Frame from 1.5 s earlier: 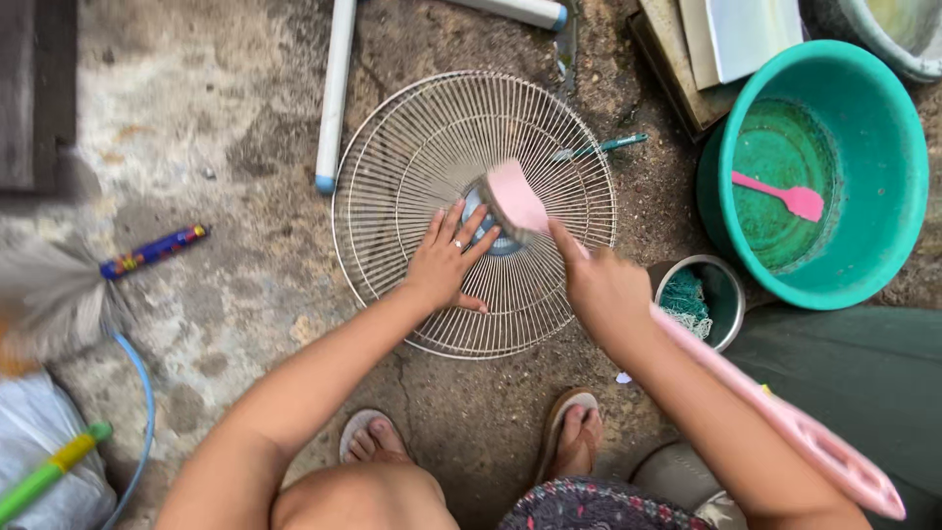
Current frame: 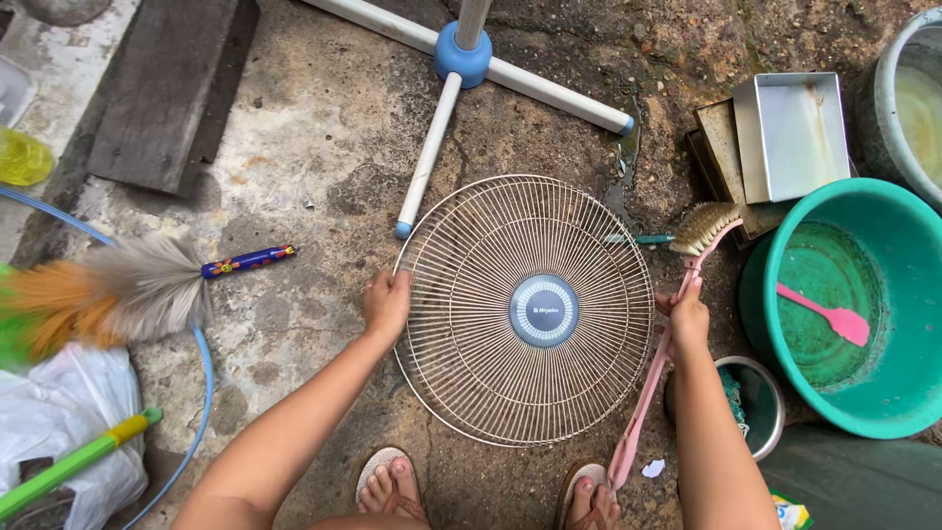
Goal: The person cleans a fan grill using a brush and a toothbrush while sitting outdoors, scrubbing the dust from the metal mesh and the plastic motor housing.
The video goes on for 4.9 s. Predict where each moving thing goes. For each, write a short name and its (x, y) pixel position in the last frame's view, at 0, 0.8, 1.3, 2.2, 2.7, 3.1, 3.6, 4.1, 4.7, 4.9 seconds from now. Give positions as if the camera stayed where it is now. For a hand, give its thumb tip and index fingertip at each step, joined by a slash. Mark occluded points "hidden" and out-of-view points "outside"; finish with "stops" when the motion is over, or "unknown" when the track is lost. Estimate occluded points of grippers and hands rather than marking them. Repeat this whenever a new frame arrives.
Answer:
round wire fan grill with blue hub: (527, 309) (550, 371) (527, 331) (518, 337) (487, 314) (455, 284) (433, 272) (489, 377) (469, 345) (463, 350)
long-handled pink scrub brush: (674, 324) outside (909, 277) (888, 231) (858, 263) (784, 291) (660, 251) (699, 155) (845, 296) (848, 286)
left hand: (410, 271)/(400, 285) (512, 255)/(471, 279) (414, 192)/(391, 230) (403, 182)/(372, 231) (316, 191)/(291, 236) (255, 171)/(235, 224) (183, 159)/(195, 218) (561, 246)/(504, 243) (495, 186)/(457, 203) (500, 189)/(463, 204)
right hand: (697, 279)/(671, 302) outside/(933, 259) (864, 228)/(859, 264) (772, 197)/(761, 223) (777, 215)/(768, 245) (750, 246)/(740, 261) (660, 213)/(637, 237) (750, 150)/(679, 210) (789, 224)/(776, 248) (797, 220)/(775, 246)

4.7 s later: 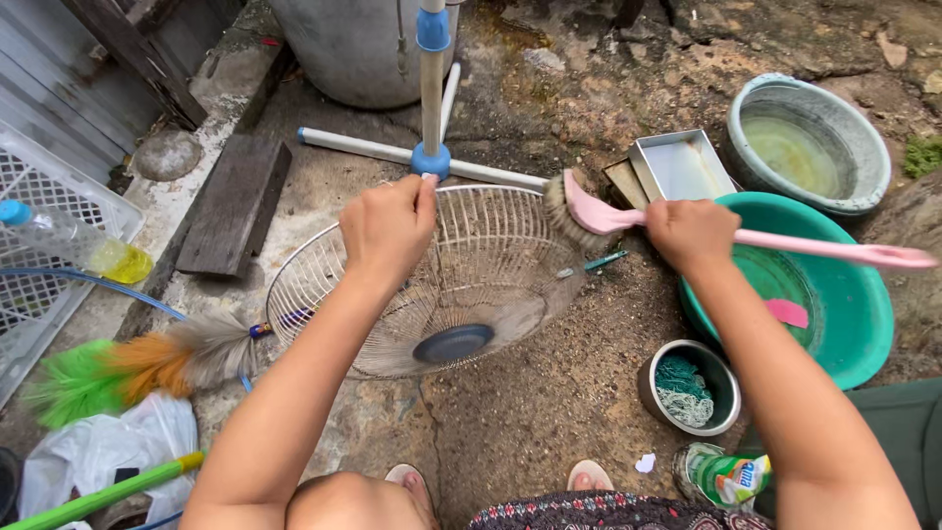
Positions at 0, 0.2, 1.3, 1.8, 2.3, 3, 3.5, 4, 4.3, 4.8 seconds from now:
round wire fan grill with blue hub: (439, 287) (437, 293) (404, 286) (377, 292) (387, 318) (397, 314) (384, 338) (390, 318) (392, 315) (349, 314)
long-handled pink scrub brush: (721, 234) (700, 218) (638, 212) (694, 290) (677, 308) (635, 227) (599, 265) (631, 203) (655, 239) (607, 329)
left hand: (429, 181)/(416, 202) (433, 184)/(420, 203) (347, 174)/(340, 198) (279, 211)/(266, 239) (379, 215)/(354, 234) (369, 228)/(353, 240) (395, 243)/(381, 252) (362, 247)/(335, 271) (343, 242)/(327, 253) (318, 215)/(304, 232)
right hand: (658, 195)/(667, 217) (644, 183)/(650, 209) (609, 186)/(605, 209) (641, 240)/(652, 267) (550, 252)/(539, 220) (496, 130)/(492, 107) (474, 179)/(450, 157) (629, 185)/(627, 222) (579, 208)/(583, 223) (572, 285)/(572, 301)

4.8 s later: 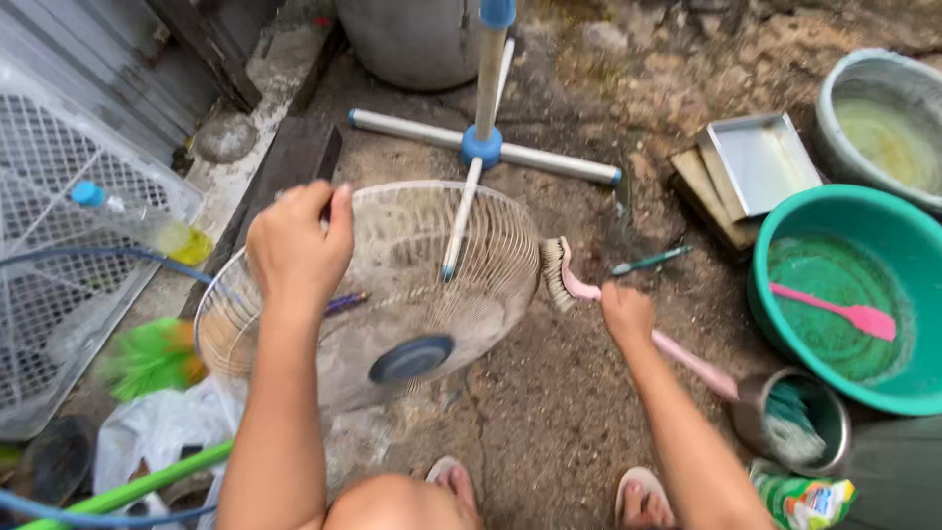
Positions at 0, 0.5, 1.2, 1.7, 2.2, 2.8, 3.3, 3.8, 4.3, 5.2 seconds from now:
round wire fan grill with blue hub: (380, 299) (356, 305) (477, 238) (456, 278) (434, 251) (424, 246) (418, 270) (429, 277) (383, 267) (336, 264)
long-handled pink scrub brush: (640, 327) (555, 233) (622, 156) (674, 176) (654, 153) (614, 163) (613, 207) (632, 204) (663, 306) (558, 329)
left hand: (352, 193)/(336, 211) (304, 200)/(283, 226) (426, 148)/(418, 191) (403, 179)/(404, 209) (334, 157)/(331, 210) (275, 177)/(277, 229) (247, 229)/(252, 269) (433, 170)/(404, 198) (323, 154)/(301, 188) (229, 163)/(217, 191)
right hand: (606, 278)/(605, 295) (556, 209)/(539, 235) (577, 107)/(586, 146) (539, 166)/(578, 205) (583, 136)/(597, 171) (577, 142)/(576, 166) (615, 180)/(600, 207) (600, 155)/(593, 190) (622, 239)/(622, 266) (498, 278)/(510, 292)

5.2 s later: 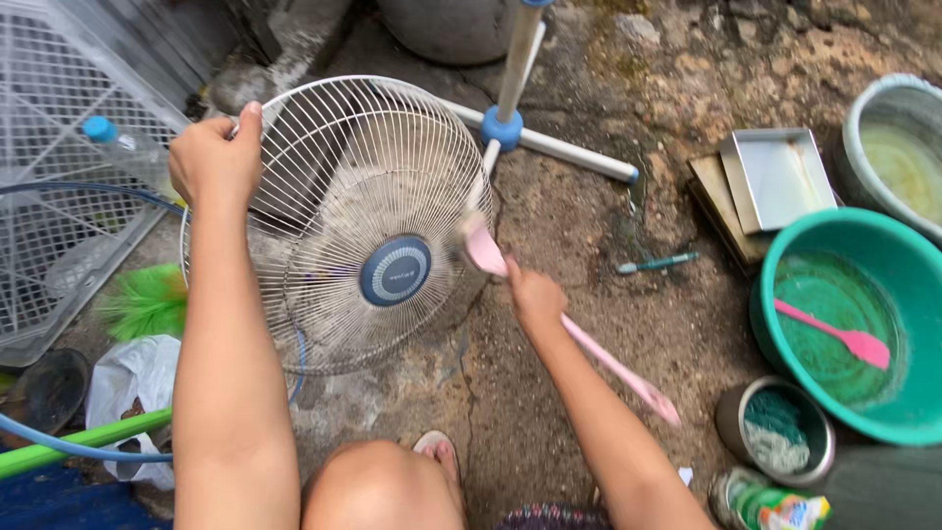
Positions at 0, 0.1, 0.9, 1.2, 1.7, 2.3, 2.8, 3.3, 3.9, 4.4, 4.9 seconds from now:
round wire fan grill with blue hub: (347, 231) (337, 240) (323, 273) (228, 177) (238, 165) (236, 157) hidden hidden hidden hidden hidden
long-handled pink scrub brush: (562, 319) (586, 347) (562, 285) (572, 301) (578, 299) (621, 308) (661, 170) outside hidden hidden hidden
left hand: (260, 110)/(244, 139) (244, 110)/(231, 140) (173, 202)/(182, 243) (28, 148)/(80, 192) (106, 216)/(147, 234) (141, 208)/(90, 225) (391, 144)/(385, 149) unknown
right hand: (509, 262)/(519, 278) (520, 278)/(533, 299) (555, 277)/(562, 308) (566, 276)/(566, 305) (572, 304)/(580, 291) (606, 286)/(610, 269) (654, 173)/(662, 134) outside unknown

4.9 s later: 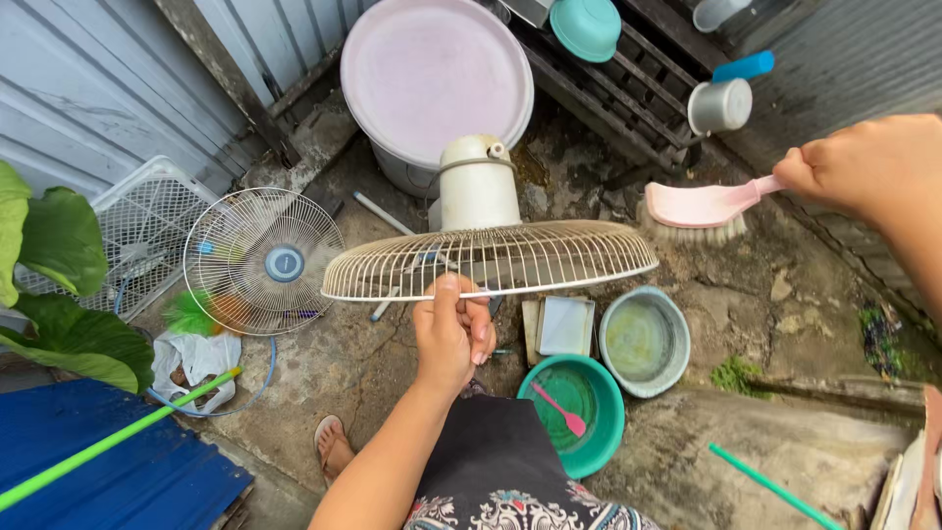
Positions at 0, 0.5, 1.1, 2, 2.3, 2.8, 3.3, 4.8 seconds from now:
long-handled pink scrub brush: (773, 184) (785, 218) (739, 210) (569, 180) (628, 189) (655, 186) (647, 235) (468, 439)
left hand: (447, 282)/(477, 304) (480, 292)/(507, 315) (475, 296)/(499, 318) (427, 376)/(373, 309) (429, 359)/(391, 307) (381, 325)/(358, 289) (514, 387)/(462, 307) (289, 386)/(285, 395)
right hand: (780, 171)/(813, 184) (745, 207)/(773, 223) (669, 211)/(682, 219) (481, 220)/(523, 226) (592, 228)/(606, 226) (610, 216)/(639, 228) (593, 244)/(613, 259) (463, 439)/(472, 439)

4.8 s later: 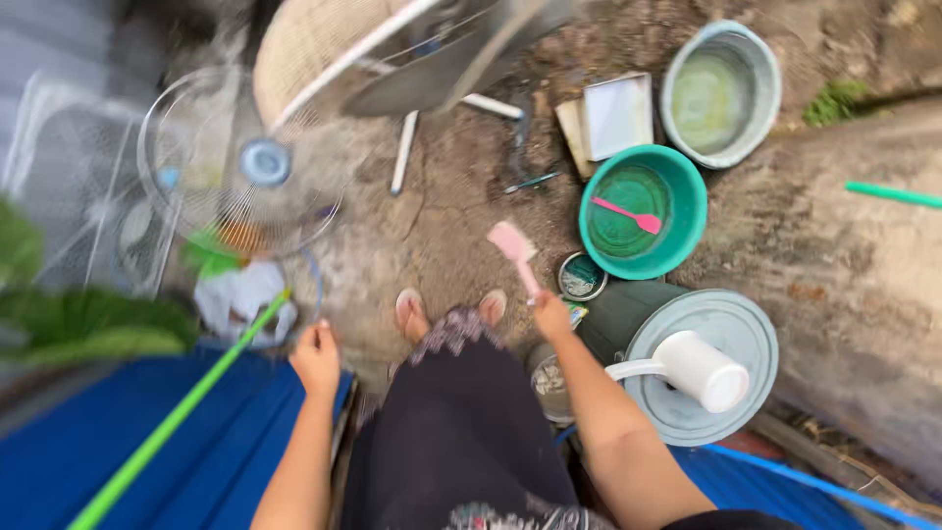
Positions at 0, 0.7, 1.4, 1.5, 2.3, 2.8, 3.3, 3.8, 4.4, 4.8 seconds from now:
long-handled pink scrub brush: (536, 291) (431, 229) (428, 269) stops
teal toothbrush: (530, 183) (530, 183) (543, 213) (554, 238) outside outside outside outside outside hidden
left hand: (324, 323)/(327, 332) (440, 221)/(431, 222) (516, 244)/(510, 225) (529, 239)/(534, 237) (757, 357)/(751, 328) (670, 186)/(745, 187) (675, 293)/(730, 296) (691, 343)/(736, 341) (705, 347)/(580, 324) (773, 388)/(659, 360)
right hand: (530, 293)/(538, 288) (531, 199)/(530, 194) (525, 250)/(514, 242) (544, 266)/(543, 244) outside/(903, 268) outside outside (715, 57)/(785, 54) outside/(908, 29) (709, 214)/(580, 211)

